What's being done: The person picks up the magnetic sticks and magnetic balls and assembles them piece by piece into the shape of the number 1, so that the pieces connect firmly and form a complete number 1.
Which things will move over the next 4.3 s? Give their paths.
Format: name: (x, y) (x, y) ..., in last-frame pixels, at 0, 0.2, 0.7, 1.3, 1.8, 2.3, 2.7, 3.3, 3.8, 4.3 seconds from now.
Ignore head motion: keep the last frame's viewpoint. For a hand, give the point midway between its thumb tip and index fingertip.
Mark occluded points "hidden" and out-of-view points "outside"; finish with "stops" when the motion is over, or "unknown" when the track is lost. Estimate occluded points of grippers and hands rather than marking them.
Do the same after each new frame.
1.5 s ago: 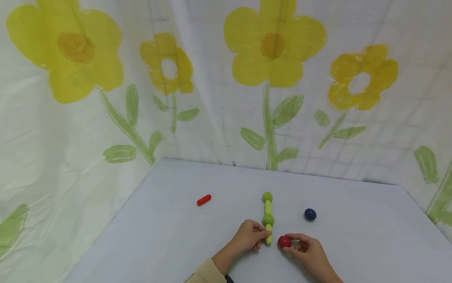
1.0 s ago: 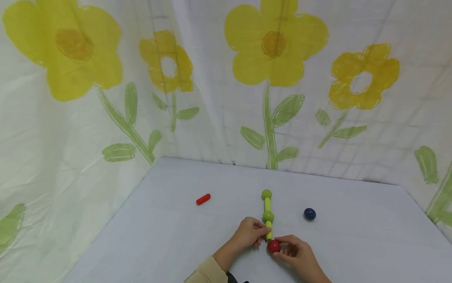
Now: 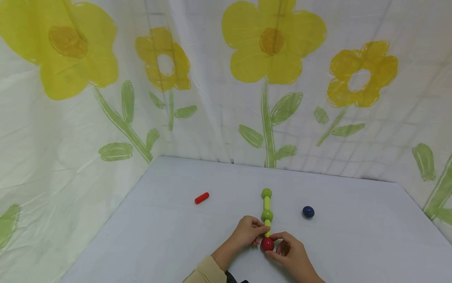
left hand: (265, 231) (265, 231) (261, 227) (231, 199) (198, 192) (199, 197) (198, 198) (199, 200) (201, 198) (206, 198)

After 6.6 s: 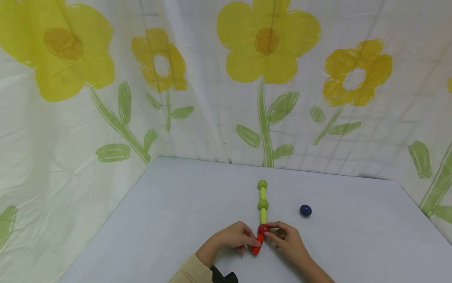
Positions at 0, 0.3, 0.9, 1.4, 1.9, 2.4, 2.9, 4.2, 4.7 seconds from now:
dark blue magnetic ball: (305, 211) (305, 211) (305, 211) (305, 211) (305, 211) (305, 211) (305, 211) (303, 214) (299, 220)
right hand: (262, 230) (262, 229) (262, 230) (263, 229) (292, 210) (305, 206) (304, 208) (301, 214) (297, 221)

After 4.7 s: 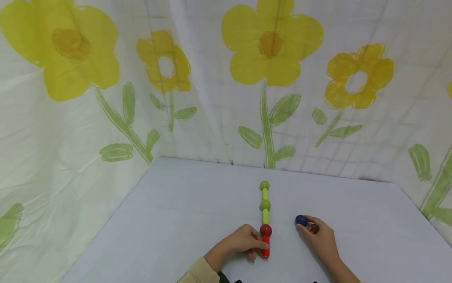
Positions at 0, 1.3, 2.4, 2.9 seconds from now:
dark blue magnetic ball: (301, 221) (282, 255) (265, 265) (265, 263)
right hand: (299, 222) (278, 256) (262, 266) (262, 265)

